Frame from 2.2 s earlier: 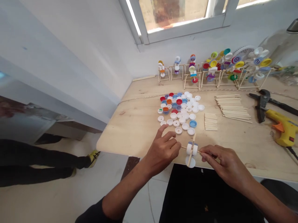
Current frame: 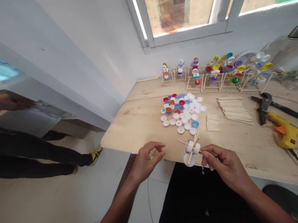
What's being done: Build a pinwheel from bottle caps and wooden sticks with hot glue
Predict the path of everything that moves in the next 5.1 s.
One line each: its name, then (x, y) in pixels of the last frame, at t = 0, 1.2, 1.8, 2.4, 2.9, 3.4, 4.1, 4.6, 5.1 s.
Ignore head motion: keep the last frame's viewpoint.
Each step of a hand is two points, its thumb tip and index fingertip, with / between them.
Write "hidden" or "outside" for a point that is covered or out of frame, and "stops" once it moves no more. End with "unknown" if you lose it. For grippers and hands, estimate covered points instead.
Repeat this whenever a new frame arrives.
bottle-cap pinwheel with stick spokes: (193, 149) (192, 143) (191, 142) (195, 142) (196, 142) (197, 141) (195, 141) (195, 139) (188, 138)
long wooden axle stick: (191, 146) (191, 141) (191, 140) (194, 140) (195, 140) (196, 139) (195, 139) (195, 138) (203, 141)
left hand: (163, 150)/(164, 148) (185, 138)/(186, 140) (184, 140)/(183, 139) (186, 137)/(185, 139) (187, 137)/(186, 140) (187, 136)/(186, 139) (186, 137)/(187, 136) (191, 140)/(190, 134) (189, 141)/(188, 135)
right hand: (202, 152)/(199, 160) (203, 147)/(199, 150) (202, 145)/(199, 151) (202, 145)/(199, 148) (202, 144)/(197, 145) (201, 142)/(198, 145) (201, 142)/(197, 147) (200, 141)/(197, 145) (207, 144)/(205, 148)

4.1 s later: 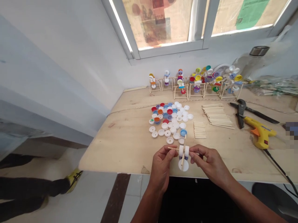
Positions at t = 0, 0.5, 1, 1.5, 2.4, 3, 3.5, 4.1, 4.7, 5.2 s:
bottle-cap pinwheel with stick spokes: (184, 152) (184, 150) (177, 150) (179, 155) (185, 159) (189, 160) (180, 158) (167, 153) (170, 151) (177, 151)
long wooden axle stick: (183, 151) (183, 149) (191, 152) (201, 159) (224, 131) stops
light blue bottle cap: (183, 133) (183, 133) (183, 133) (183, 133) (183, 133) (183, 133) (183, 133) (183, 133) (202, 138) (224, 157)
left hand: (174, 150)/(175, 148) (179, 152)/(178, 145) (177, 154)/(176, 147) (178, 158)/(178, 153) (176, 154)/(182, 156) (182, 154)/(189, 155) (181, 164)/(177, 154) (166, 156)/(166, 154) (170, 154)/(170, 152) (179, 154)/(176, 148)
right hand: (189, 153)/(187, 158) (188, 152)/(186, 156) (195, 154)/(194, 159) (211, 163)/(211, 171) (217, 144)/(213, 141) (190, 163)/(186, 155) (180, 162)/(179, 156) (188, 134)/(183, 131) (205, 143)/(200, 133) (228, 163)/(220, 152)

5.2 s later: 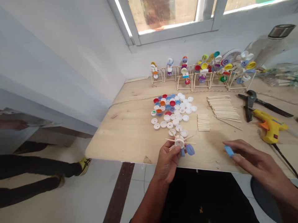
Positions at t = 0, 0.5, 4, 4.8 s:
light blue bottle cap: (229, 151) (202, 145) stops
left hand: (181, 146)/(179, 141) (185, 145)/(181, 140) (187, 144)/(180, 139) (181, 142)/(175, 138)
right hand: (232, 157)/(225, 146) (225, 149)/(222, 137) unknown

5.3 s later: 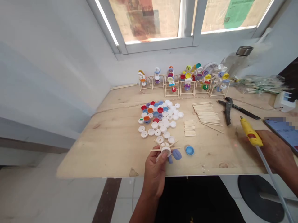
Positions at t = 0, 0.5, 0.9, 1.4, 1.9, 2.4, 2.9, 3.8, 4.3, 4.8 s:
bottle-cap pinwheel with stick spokes: (166, 151) (166, 152) (163, 152) (160, 154) (164, 154) (175, 155) (177, 154) (180, 155) (181, 156) (178, 153)
light blue bottle cap: (189, 150) (189, 150) (189, 150) (189, 150) (193, 152) (194, 154) (194, 154) (193, 155) stops
yellow hot glue gun: (250, 133) (247, 133) (244, 134) (246, 137) stops
left hand: (166, 152)/(162, 147) (167, 154)/(162, 148) (163, 154)/(162, 150) (159, 157)/(159, 152) (165, 157)/(163, 149) (175, 156)/(172, 153) (177, 155)/(175, 154) (181, 156)/(177, 155) (182, 156)/(177, 156) (180, 153)/(176, 154)
right hand: (249, 140)/(252, 138) (249, 141)/(249, 135) (250, 142)/(250, 134) (195, 158)/(194, 148) (194, 157)/(192, 149) (195, 157)/(188, 148) (195, 157)/(191, 150) (192, 158)/(188, 152) (192, 159)/(188, 154) (196, 162)/(197, 148)

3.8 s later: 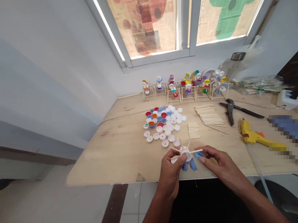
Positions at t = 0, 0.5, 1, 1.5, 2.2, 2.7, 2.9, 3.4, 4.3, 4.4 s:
bottle-cap pinwheel with stick spokes: (185, 154) (186, 155) (184, 153) (187, 152) (186, 152) (187, 152) (190, 156) (180, 155) (155, 149) (149, 149)
light blue bottle cap: (199, 154) (199, 155) (197, 155) (199, 153) (199, 154) (199, 155) (193, 159) (180, 168) (163, 153) (158, 153)
left hand: (187, 155)/(183, 155) (187, 155)/(183, 156) (185, 152)/(181, 154) (187, 151)/(185, 153) (187, 150)/(185, 153) (188, 151)/(184, 153) (197, 159)/(189, 159) (180, 165)/(179, 153) (154, 149)/(152, 147) (149, 151)/(148, 148)
right hand: (198, 157)/(193, 153) (198, 158)/(194, 155) (202, 161)/(202, 148) (200, 159)/(198, 152) (200, 158)/(197, 156) (208, 158)/(206, 145) (197, 161)/(195, 155) (182, 158)/(182, 158) (181, 143)/(179, 141) (174, 144)/(172, 142)

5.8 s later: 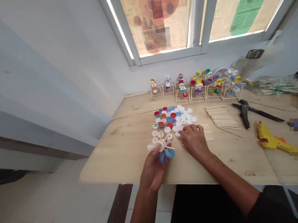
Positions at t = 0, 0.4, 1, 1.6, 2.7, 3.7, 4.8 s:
bottle-cap pinwheel with stick spokes: (161, 147) (168, 147) (181, 152) (182, 152) (182, 150) (184, 150) (188, 153)
light blue bottle cap: (170, 153) (178, 154) (192, 158) (191, 159) (192, 156) (195, 153) (199, 153)
yellow hot glue gun: (270, 139) (270, 139) (270, 139) (270, 139) (270, 139) hidden (237, 170)
white bottle cap: (178, 134) (191, 138) (194, 141) stops
left hand: (159, 147)/(161, 144) (168, 148)/(169, 146) (182, 152)/(181, 150) (183, 153)/(180, 150) (183, 151)/(180, 148) (186, 151)/(180, 148) (195, 157)/(184, 151)
right hand: (183, 136)/(180, 136) (194, 142)/(192, 142) (200, 150)/(197, 148) (216, 148)/(212, 146) (230, 155)/(226, 148) unknown

